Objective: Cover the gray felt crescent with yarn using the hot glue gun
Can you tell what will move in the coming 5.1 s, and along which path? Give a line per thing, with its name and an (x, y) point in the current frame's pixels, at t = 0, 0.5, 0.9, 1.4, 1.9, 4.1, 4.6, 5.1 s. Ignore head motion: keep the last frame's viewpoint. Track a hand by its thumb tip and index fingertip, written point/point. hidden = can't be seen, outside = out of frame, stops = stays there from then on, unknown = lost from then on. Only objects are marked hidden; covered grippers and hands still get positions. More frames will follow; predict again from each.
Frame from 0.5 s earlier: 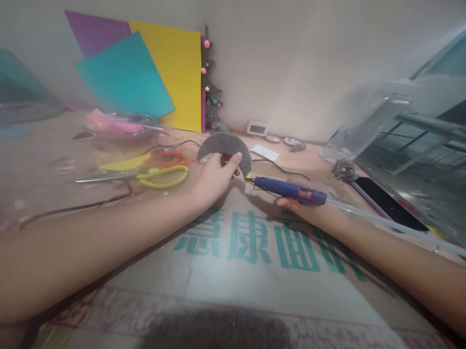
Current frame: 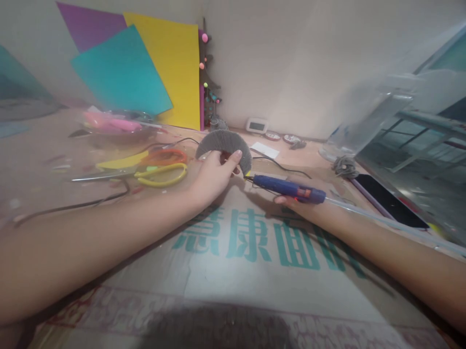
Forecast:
gray yarn-wrapped crescent: (226, 141) (227, 142) (227, 141) (227, 141) (227, 141) (230, 143) (233, 146) (234, 147)
blue hot glue gun: (288, 189) (288, 189) (287, 189) (287, 189) (288, 185) (324, 162) (311, 151) (304, 145)
right hand: (272, 197)/(287, 199) (271, 196)/(286, 198) (271, 195)/(284, 197) (273, 194)/(285, 198) (272, 191)/(287, 196) (298, 169)/(295, 172) unknown

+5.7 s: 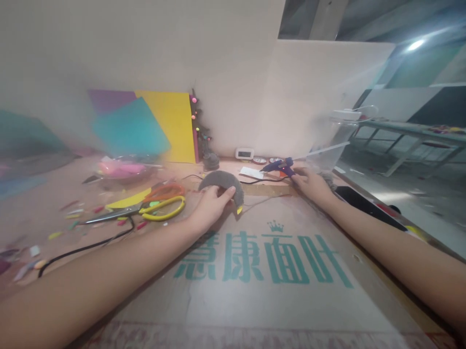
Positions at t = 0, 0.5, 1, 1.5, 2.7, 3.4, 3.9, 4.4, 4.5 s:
gray yarn-wrapped crescent: (225, 179) (227, 179) (229, 180) (232, 183) (238, 187) (243, 190) (249, 181) stops
left hand: (236, 187)/(233, 195) (238, 188)/(232, 203) (241, 189)/(235, 203) (242, 193)/(236, 208) (248, 198)/(239, 211) (251, 202)/(243, 217) (257, 229)/(261, 203) stops
right hand: (293, 176)/(293, 171) (287, 171)/(286, 174) (254, 219)/(247, 197) (256, 210)/(252, 215) (257, 206)/(251, 194) (255, 210)/(262, 221) (258, 202)/(264, 212) stops

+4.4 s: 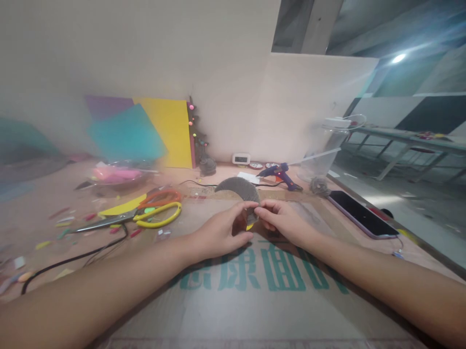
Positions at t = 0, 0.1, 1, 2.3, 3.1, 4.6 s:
left hand: (251, 236)/(258, 207) (250, 235)/(258, 208) (248, 229)/(255, 214) (246, 222)/(249, 209) (246, 228)/(252, 215) (250, 223)/(250, 217)
right hand: (254, 209)/(260, 219) (254, 209)/(259, 219) (253, 212)/(259, 219) (252, 218)/(253, 222) stops

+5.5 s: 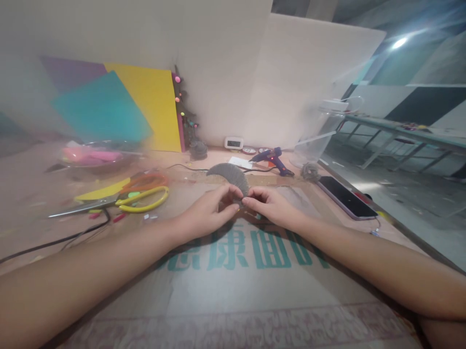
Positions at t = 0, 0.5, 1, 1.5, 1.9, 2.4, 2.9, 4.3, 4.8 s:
gray yarn-wrapped crescent: (234, 174) (235, 173) (236, 172) (235, 173) (235, 173) (236, 173) (235, 173) (237, 172) (246, 170)
left hand: (238, 205)/(242, 201) (238, 210)/(242, 200) (241, 206)/(242, 202) (238, 201)/(241, 201) (239, 205)/(241, 201) (241, 206)/(242, 201) (237, 201)/(240, 200) (238, 199)/(241, 200) (236, 193)/(232, 196)
right hand: (241, 200)/(251, 209) (241, 201)/(251, 210) (241, 202)/(251, 210) (242, 202)/(251, 211) (241, 203)/(252, 211) (242, 202)/(251, 211) (241, 202)/(251, 210) (242, 199)/(250, 207) (249, 188)/(253, 195)

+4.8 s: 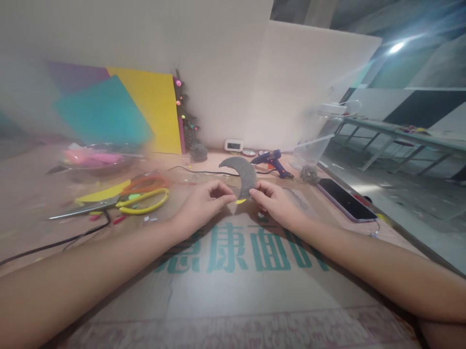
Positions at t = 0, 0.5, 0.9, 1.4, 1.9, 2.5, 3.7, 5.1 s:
gray yarn-wrapped crescent: (246, 173) (244, 174) (242, 175) (241, 176) (239, 175) (231, 179) (230, 178) (241, 176)
left hand: (236, 195)/(232, 198) (229, 192)/(232, 191) (230, 194)/(234, 193) (231, 195)/(234, 193) (237, 199)/(235, 198) (239, 201)/(228, 209) (238, 201)/(228, 210) (232, 190)/(233, 200)
right hand: (249, 190)/(253, 197) (247, 193)/(250, 200) (246, 195)/(251, 203) (245, 196)/(251, 205) (245, 196)/(249, 205) (243, 201)/(248, 209) (242, 201)/(248, 210) (246, 193)/(251, 202)

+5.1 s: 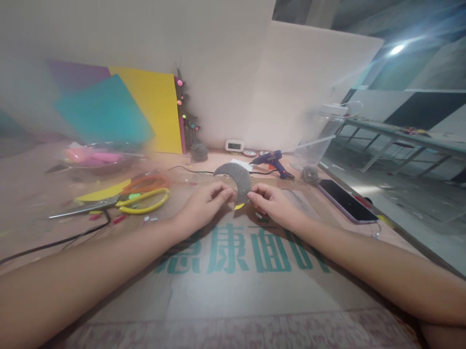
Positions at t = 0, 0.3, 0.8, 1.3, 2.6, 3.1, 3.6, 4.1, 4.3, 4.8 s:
gray yarn-wrapped crescent: (242, 176) (243, 178) (242, 185) (242, 189) (238, 204) stops
large gray yarn ball: (199, 152) (199, 152) (199, 152) hidden (238, 153) (244, 181) (252, 192) (249, 193) (255, 190) (261, 188)
left hand: (233, 191)/(233, 200) (237, 200)/(232, 203) (229, 200)/(213, 206) unknown
right hand: (247, 194)/(252, 202) (247, 194)/(252, 202) (246, 196)/(249, 200) (253, 187)/(251, 188) (251, 193)/(247, 190) (247, 200)/(256, 161) (247, 209)/(250, 172) (250, 212)/(252, 176) (254, 207)/(258, 172) (260, 202)/(265, 169)

